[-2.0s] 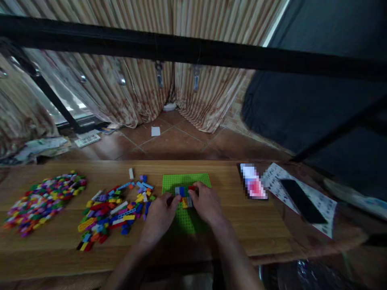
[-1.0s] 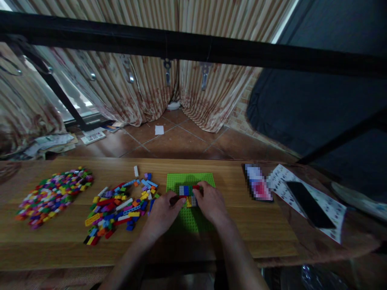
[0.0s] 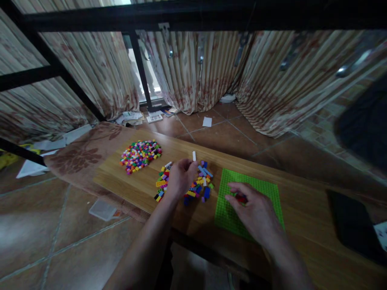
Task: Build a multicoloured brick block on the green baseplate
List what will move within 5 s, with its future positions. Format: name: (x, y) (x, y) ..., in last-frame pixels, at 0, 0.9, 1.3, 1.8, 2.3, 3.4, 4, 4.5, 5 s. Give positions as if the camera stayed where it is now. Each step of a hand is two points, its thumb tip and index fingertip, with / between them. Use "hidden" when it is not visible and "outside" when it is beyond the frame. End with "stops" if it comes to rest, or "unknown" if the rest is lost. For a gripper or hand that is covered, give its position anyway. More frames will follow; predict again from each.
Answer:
white brick: (194, 155) (194, 155) (194, 155) (194, 155) (191, 155) (273, 203) (252, 200) stops
left hand: (197, 162)/(198, 169) (164, 168)/(166, 174) (163, 166)/(164, 168) (161, 165)/(162, 167) (161, 163)/(161, 165) (237, 191)/(240, 191) (240, 195)/(245, 195) stops
right hand: (230, 195)/(228, 186) (199, 192)/(196, 184) (211, 184)/(208, 169) (204, 175)/(201, 165) (192, 155)/(191, 155) (274, 210)/(269, 203) (260, 206)/(253, 206) (266, 202)/(265, 200) (260, 209)/(260, 203)

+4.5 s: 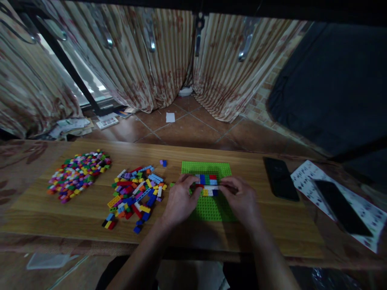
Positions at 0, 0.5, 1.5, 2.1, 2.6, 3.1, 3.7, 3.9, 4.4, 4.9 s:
left hand: (199, 188)/(202, 183) (199, 188)/(202, 183) (199, 187)/(201, 181) (200, 184)/(199, 179) (200, 183)/(200, 179) (196, 179)/(198, 176) (151, 177)/(155, 181) (144, 176)/(150, 177) (161, 182)/(155, 174) (160, 180)/(157, 171)
right hand: (220, 186)/(220, 183) (217, 193)/(217, 187) (216, 184)/(216, 189) (215, 184)/(216, 185) (214, 183)/(215, 185) (226, 175)/(223, 182) (223, 176)/(221, 179) (204, 185)/(204, 185) (195, 189)/(193, 189) (201, 187)/(199, 187)

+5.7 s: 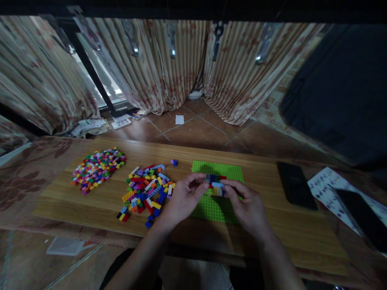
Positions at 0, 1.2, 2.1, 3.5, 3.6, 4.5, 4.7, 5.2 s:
left hand: (208, 186)/(207, 178) (210, 186)/(204, 177) (210, 185)/(205, 178) (69, 167)/(73, 167) (64, 168)/(69, 168) (58, 172)/(61, 170) (58, 172)/(61, 170) (63, 170)/(66, 169)
right hand: (225, 188)/(220, 183) (225, 187)/(225, 189) (222, 187)/(225, 186) (118, 247)/(104, 242) (108, 245)/(93, 245) (154, 188)/(152, 185) (157, 187)/(154, 185) (159, 186)/(154, 187)

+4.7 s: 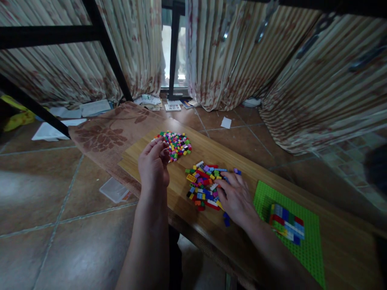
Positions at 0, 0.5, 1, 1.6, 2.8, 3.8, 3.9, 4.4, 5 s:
long white brick: (213, 187) (214, 186) (248, 197) (313, 236) (293, 231) (292, 229) (292, 229) (291, 229) (295, 232)
left hand: (166, 142)/(164, 140) (170, 142)/(168, 141) (215, 156)/(212, 157) (276, 207)/(275, 202) (283, 221)/(275, 204) (282, 219)/(274, 205) (282, 219)/(274, 205) (280, 219)/(273, 205) (276, 210)/(272, 203)
right hand: (219, 188)/(214, 183) (220, 188)/(214, 186) (250, 203)/(246, 198) (329, 248)/(322, 243) (317, 245)/(301, 241) (320, 236)/(307, 233) (315, 235)/(302, 233) (303, 232)/(295, 230) (318, 234)/(300, 230)

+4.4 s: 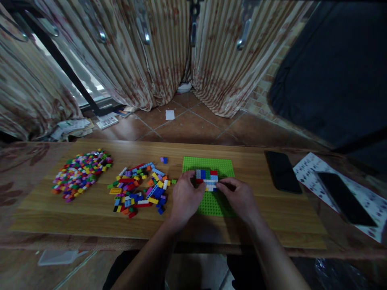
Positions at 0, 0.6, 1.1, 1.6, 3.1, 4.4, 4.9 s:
left hand: (202, 183)/(197, 175) (196, 178)/(196, 173) (201, 184)/(200, 177) (180, 175)/(184, 171) (127, 185)/(128, 180) (203, 188)/(206, 191) (198, 183)/(196, 175)
right hand: (217, 184)/(217, 184) (224, 179)/(221, 181) (218, 183)/(220, 180) (225, 176)/(227, 179) (233, 170)/(231, 174) (221, 192)/(218, 189) (218, 191)/(214, 190)

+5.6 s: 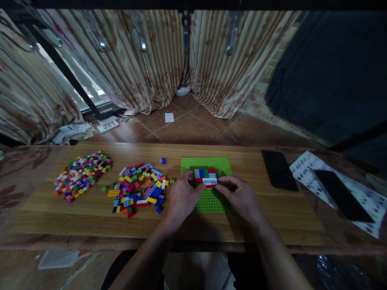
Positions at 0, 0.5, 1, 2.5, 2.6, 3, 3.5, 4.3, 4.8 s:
left hand: (202, 185)/(194, 174) (203, 184)/(196, 175) (196, 177)/(192, 172) (182, 169)/(192, 160) (184, 170)/(193, 161) (160, 162)/(168, 159) (112, 165)/(114, 163) (84, 172)/(86, 169) (87, 172)/(89, 168)
right hand: (217, 186)/(217, 183) (216, 183)/(215, 183) (230, 174)/(226, 176) (240, 171)/(223, 164) (236, 173)/(222, 164) (242, 171)/(233, 162) (165, 210)/(161, 204) (156, 195)/(150, 189) (151, 197)/(149, 194)

